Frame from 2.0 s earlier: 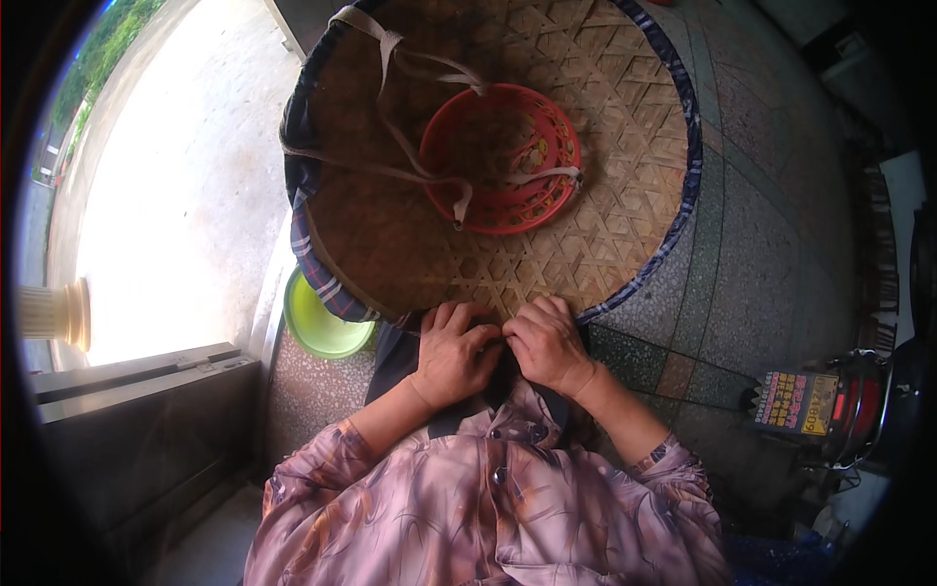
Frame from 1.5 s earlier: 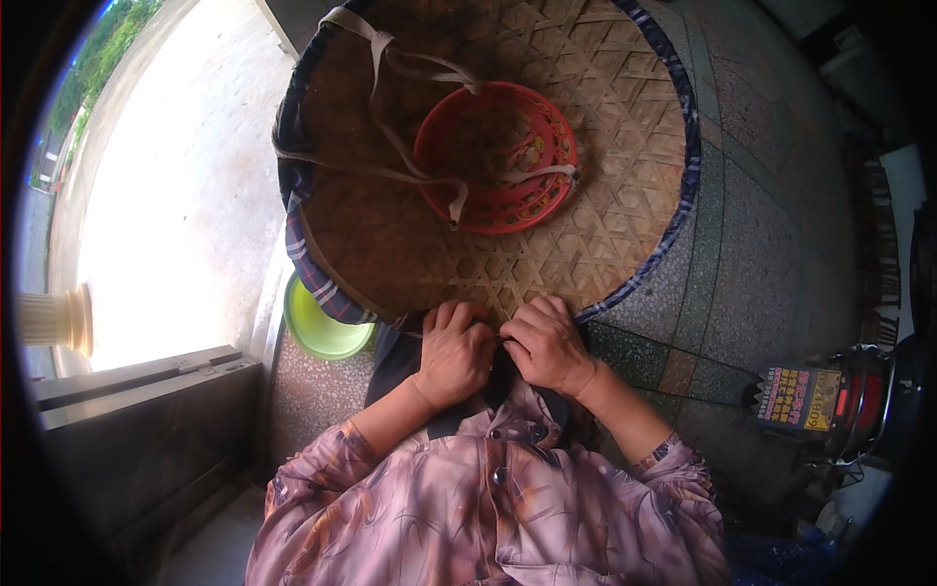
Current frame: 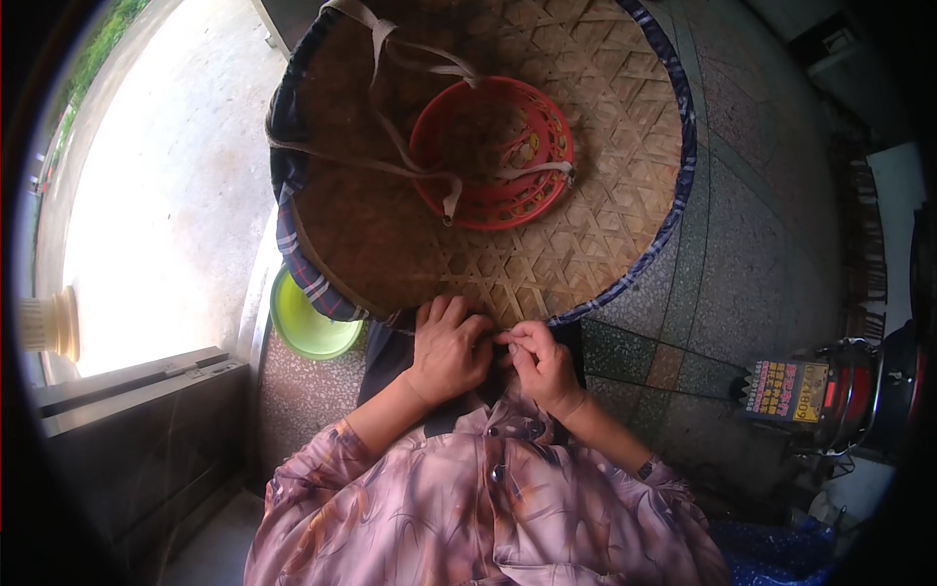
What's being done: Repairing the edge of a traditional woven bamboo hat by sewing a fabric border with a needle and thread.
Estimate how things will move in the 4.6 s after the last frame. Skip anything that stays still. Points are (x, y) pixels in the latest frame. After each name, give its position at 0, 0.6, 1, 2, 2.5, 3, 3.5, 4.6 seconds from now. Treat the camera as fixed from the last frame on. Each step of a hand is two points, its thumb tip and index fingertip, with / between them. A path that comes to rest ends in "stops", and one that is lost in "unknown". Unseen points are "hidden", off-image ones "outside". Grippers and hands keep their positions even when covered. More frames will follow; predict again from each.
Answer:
sewing needle with dark thread: (504, 335) (545, 327) (529, 346) (520, 343) (525, 339) (522, 340) stops
left hand: (484, 344)/(489, 328) (489, 339)/(489, 331) (493, 341)/(496, 329) (503, 345)/(498, 336) stops
right hand: (515, 346)/(511, 331) (562, 329)/(561, 325) (535, 355)/(537, 350) (527, 352)/(528, 349) (533, 347)/(533, 344) (532, 347)/(531, 344) stops

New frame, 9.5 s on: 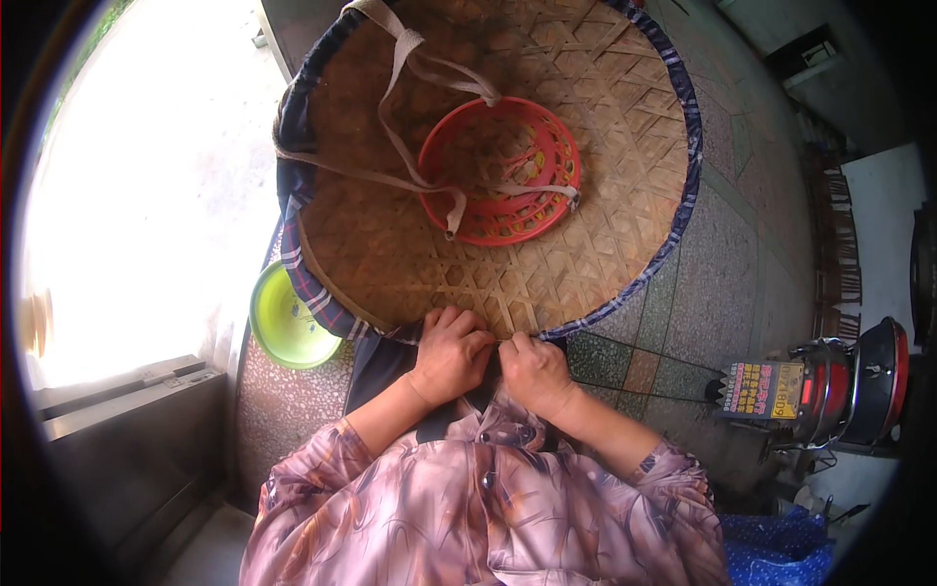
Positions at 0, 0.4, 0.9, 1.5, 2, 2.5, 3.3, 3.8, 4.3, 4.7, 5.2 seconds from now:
sewing needle with dark thread: (498, 344) hidden hidden hidden hidden hidden (592, 203) (878, 325) hidden (571, 346) (539, 360)
right hand: (507, 360)/(509, 356) (506, 362)/(507, 355) (514, 351)/(512, 342) (502, 341)/(504, 336) (506, 331)/(512, 329) (511, 335)/(517, 330) (610, 204)/(604, 210) unknown

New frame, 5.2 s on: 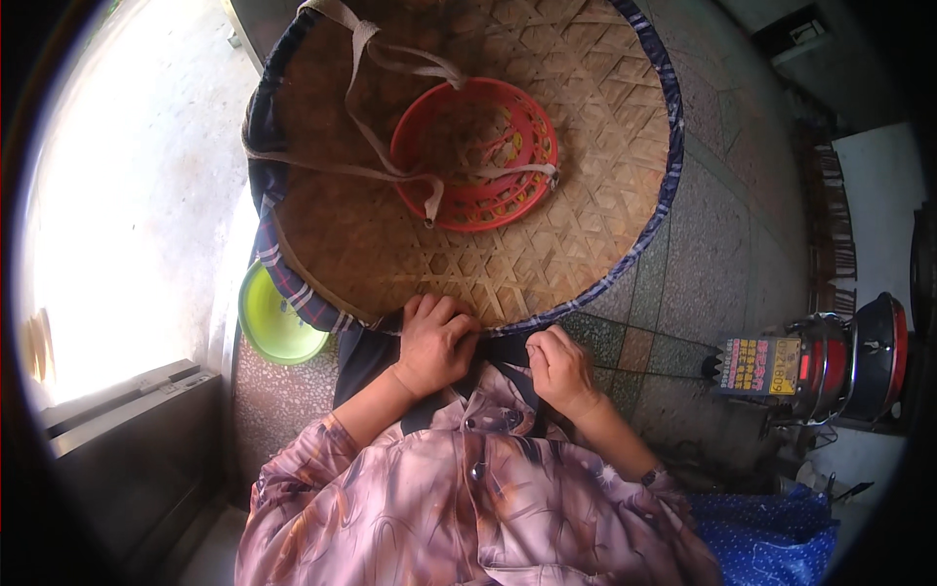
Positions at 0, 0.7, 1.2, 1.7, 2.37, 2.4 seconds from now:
sewing needle with dark thread: (529, 343) (508, 361) (565, 334) (489, 353) stops
right hand: (533, 349)/(535, 346) (514, 372)/(511, 372) (567, 357)/(560, 342) (496, 354)/(497, 352) stops

